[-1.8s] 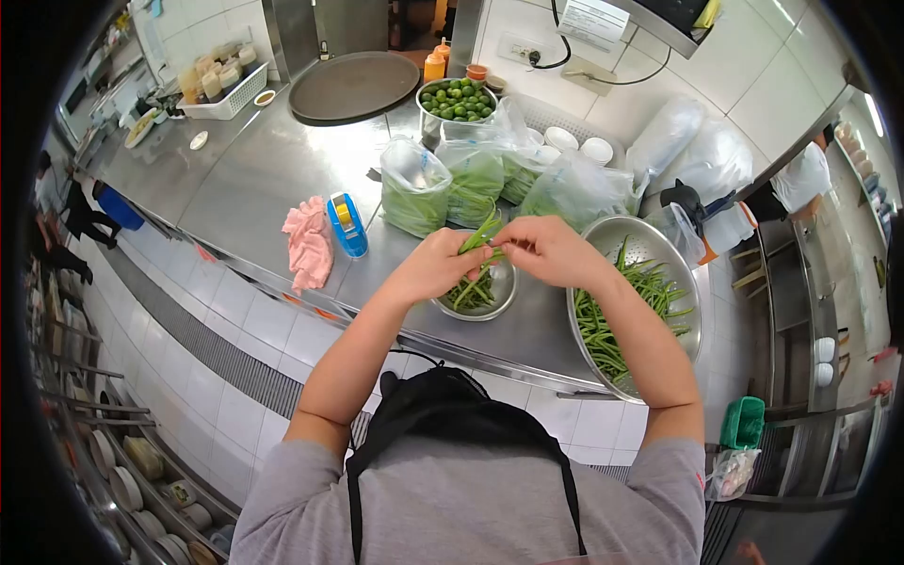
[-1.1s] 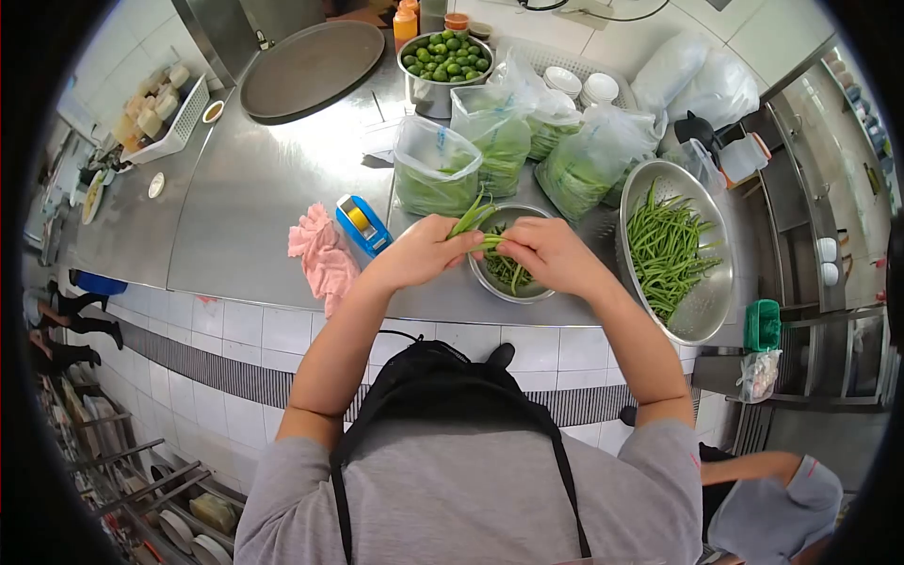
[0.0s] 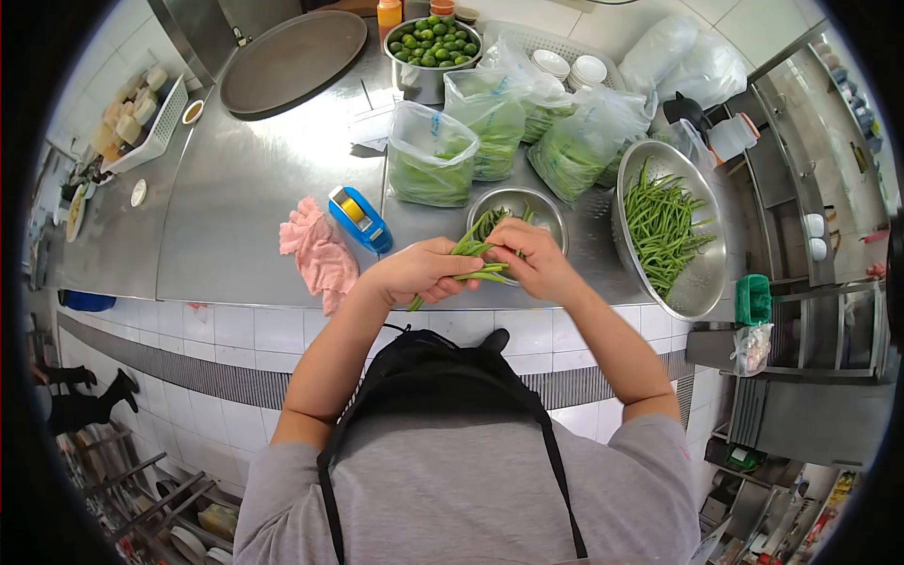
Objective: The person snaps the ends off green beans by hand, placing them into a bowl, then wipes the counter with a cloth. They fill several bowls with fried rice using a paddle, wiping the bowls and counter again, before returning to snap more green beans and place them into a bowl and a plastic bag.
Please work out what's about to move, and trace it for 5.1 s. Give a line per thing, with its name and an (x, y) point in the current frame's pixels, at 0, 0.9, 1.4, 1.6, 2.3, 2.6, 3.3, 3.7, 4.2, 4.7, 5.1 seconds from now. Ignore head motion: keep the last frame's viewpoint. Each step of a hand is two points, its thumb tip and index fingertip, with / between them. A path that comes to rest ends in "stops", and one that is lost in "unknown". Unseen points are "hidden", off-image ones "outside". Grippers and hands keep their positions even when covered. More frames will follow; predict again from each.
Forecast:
bunch of green beans: (466, 263) (441, 246) (442, 218) (454, 233) (462, 225) (469, 222) (481, 219) (487, 209) (489, 214) (475, 206) (480, 228)
left hand: (481, 256)/(472, 282) (459, 232)/(468, 248) (451, 202)/(452, 192) (466, 214)/(457, 214) (468, 199)/(456, 202) (478, 194)/(467, 197) (490, 203)/(477, 210) (496, 193)/(485, 196) (505, 206)/(496, 208) (480, 188)/(471, 191) (472, 208)/(471, 201)
right hand: (493, 252)/(487, 247) (537, 210)/(534, 203) (485, 255)/(481, 256) (530, 215)/(516, 218) (536, 224)/(536, 218) (507, 252)/(506, 236) (518, 238)/(523, 228) (507, 235)/(507, 227) (506, 235)/(511, 227) (521, 242)/(522, 225) (529, 237)/(532, 228)

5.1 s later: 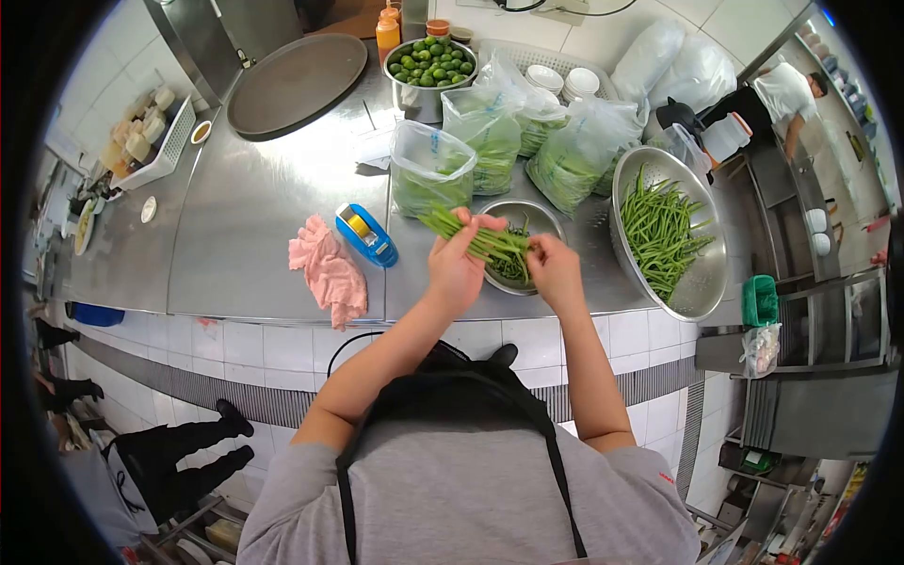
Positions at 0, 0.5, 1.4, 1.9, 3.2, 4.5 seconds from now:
bunch of green beans: (480, 239) (513, 233) hidden hidden hidden hidden
pink cloth: (328, 268) (328, 268) (328, 268) (331, 308) (274, 551) (300, 314)
left hand: (471, 219)/(470, 213) (500, 248)/(483, 181) (347, 177)/(345, 147) (313, 315)/(312, 293) outside/(238, 552) (359, 253)/(348, 240)
right hand: (529, 246)/(531, 237) (505, 219)/(484, 216) (408, 171)/(409, 150) (352, 279)/(341, 273) outside/(254, 562) (714, 255)/(718, 251)

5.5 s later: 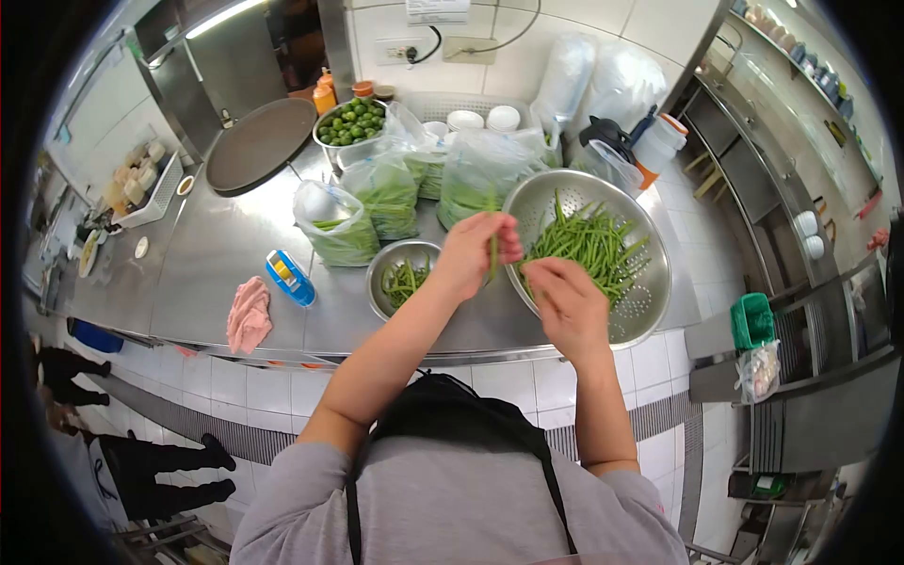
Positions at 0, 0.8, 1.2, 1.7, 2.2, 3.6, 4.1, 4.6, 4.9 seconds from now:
bunch of green beans: (493, 246) (400, 307) (390, 287) (362, 284) (375, 273) (355, 229) hidden hidden hidden
left hand: (504, 216)/(518, 226) (396, 304)/(396, 312) (388, 285)/(396, 301) (357, 265)/(360, 256) (371, 259)/(371, 261) (348, 267)/(341, 234) (345, 258)/(350, 254) (352, 318)/(352, 318) (355, 293)/(359, 282)
right hand: (537, 284)/(531, 267) (423, 305)/(410, 292) (421, 257)/(412, 263) (386, 294)/(387, 284) (406, 272)/(411, 270) (362, 212)/(364, 214) (330, 178)/(331, 172) (429, 281)/(429, 278) (434, 297)/(431, 292)

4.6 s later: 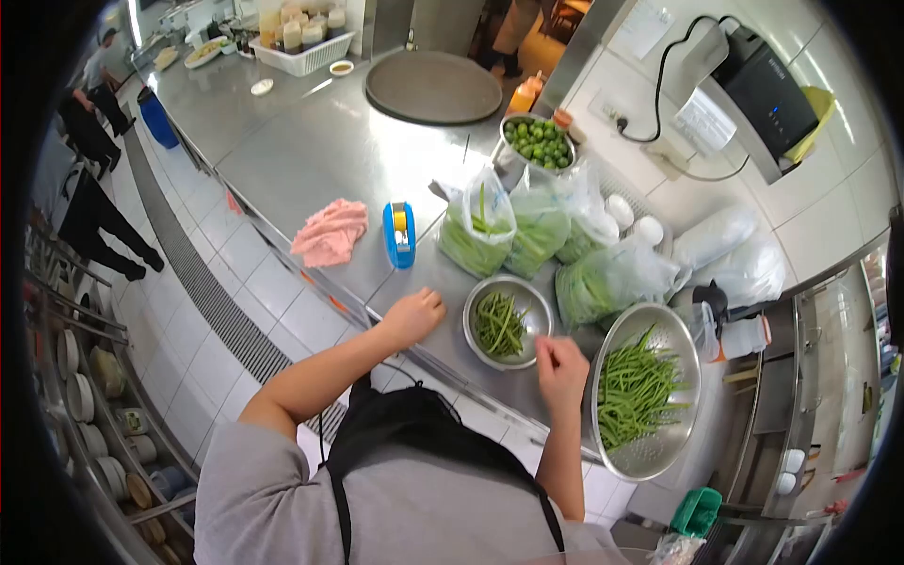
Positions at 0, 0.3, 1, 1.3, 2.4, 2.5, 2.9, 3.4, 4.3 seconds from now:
pink cloth: (329, 233) (329, 233) (329, 249) (213, 251) (131, 167) (129, 165) (128, 145) (128, 113) (147, 73)
left hand: (435, 312)/(434, 312) (471, 304)/(483, 298) (298, 256)/(299, 245) (168, 261)/(168, 237) (128, 154)/(129, 156) (121, 158)/(120, 163) (117, 132)/(120, 136) (122, 101)/(124, 103) (147, 67)/(147, 63)
right hand: (541, 341)/(542, 338) (537, 357)/(538, 352) (334, 286)/(331, 263) (186, 243)/(188, 237) (123, 155)/(124, 156) (123, 140)/(125, 140) (149, 90)/(151, 93) (148, 63)/(149, 66) (140, 44)/(141, 43)

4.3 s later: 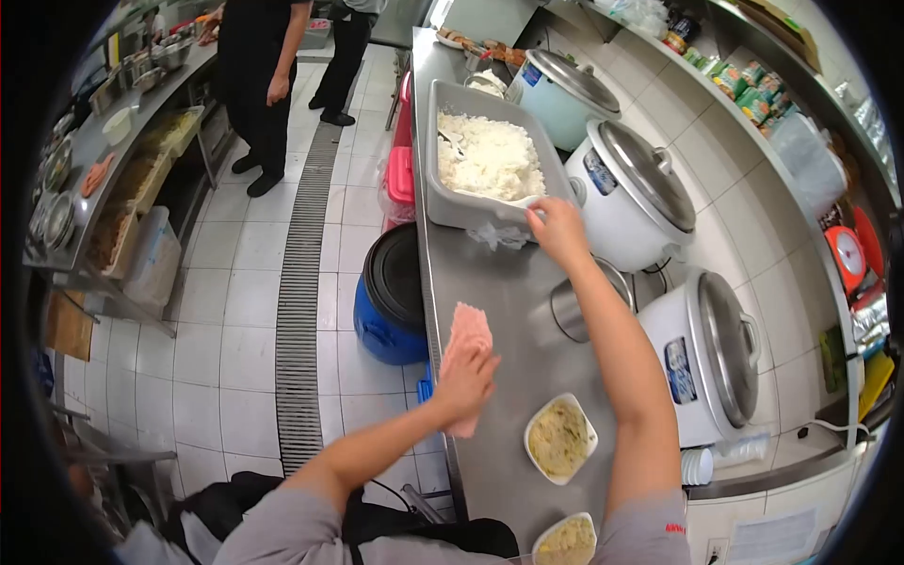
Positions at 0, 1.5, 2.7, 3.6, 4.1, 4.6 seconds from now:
white rice paddle: (520, 203) (611, 483) (624, 549) (580, 564) (605, 558) (611, 560)
left hand: (490, 382)/(497, 355) (598, 481)/(600, 472) (526, 555)/(532, 557) (548, 544)/(554, 536) (542, 530)/(546, 520) (579, 525)/(584, 521)
right hand: (530, 209)/(533, 204) (646, 498)/(673, 475) outside/(643, 557) outside/(608, 564) outside outside

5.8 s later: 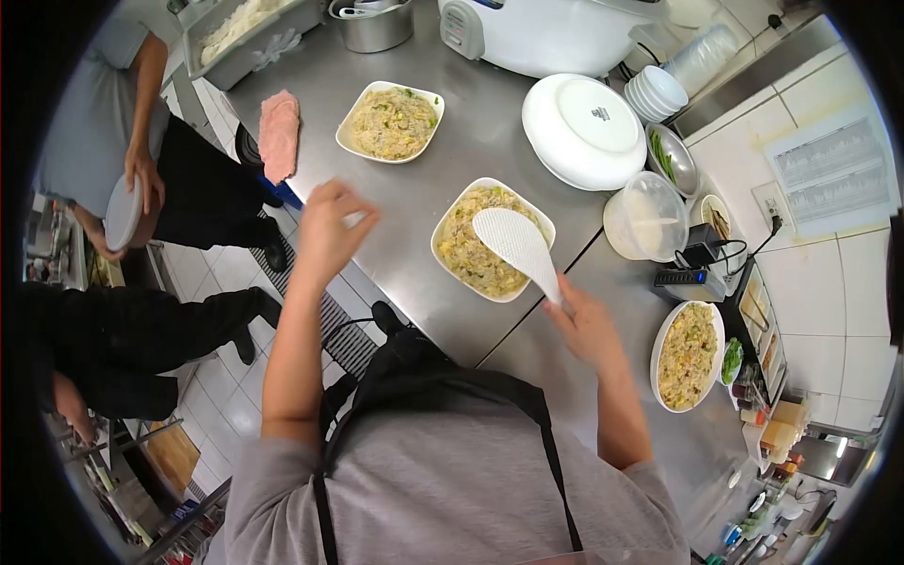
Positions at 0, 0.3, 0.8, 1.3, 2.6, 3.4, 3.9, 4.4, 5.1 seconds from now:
white rice paddle: (524, 251) (552, 249) (543, 245) (577, 251) (367, 105) (407, 151) (438, 134) (454, 122) (419, 154)
square white bowl of fried rice: (493, 240) (493, 240) (493, 240) (513, 275) (538, 319) stops
square white bowl of fried rice: (390, 123) (390, 123) (390, 123) (390, 123) (394, 130) (400, 140) (401, 153) stops
left hand: (372, 213)/(369, 205) (295, 316)/(291, 313) (410, 263)/(407, 249) (493, 206)/(495, 200) (330, 135)/(328, 127) (363, 168)/(365, 156) (369, 184)/(366, 163) (339, 155)/(340, 146) (345, 155)/(362, 144)
right hand: (553, 300)/(564, 266) (562, 283)/(565, 264) (571, 295)/(580, 262) (601, 307)/(614, 272) (400, 124)/(407, 93) (431, 192)/(444, 162) (449, 166)/(464, 147) (486, 157)/(488, 132) (456, 184)/(459, 147)

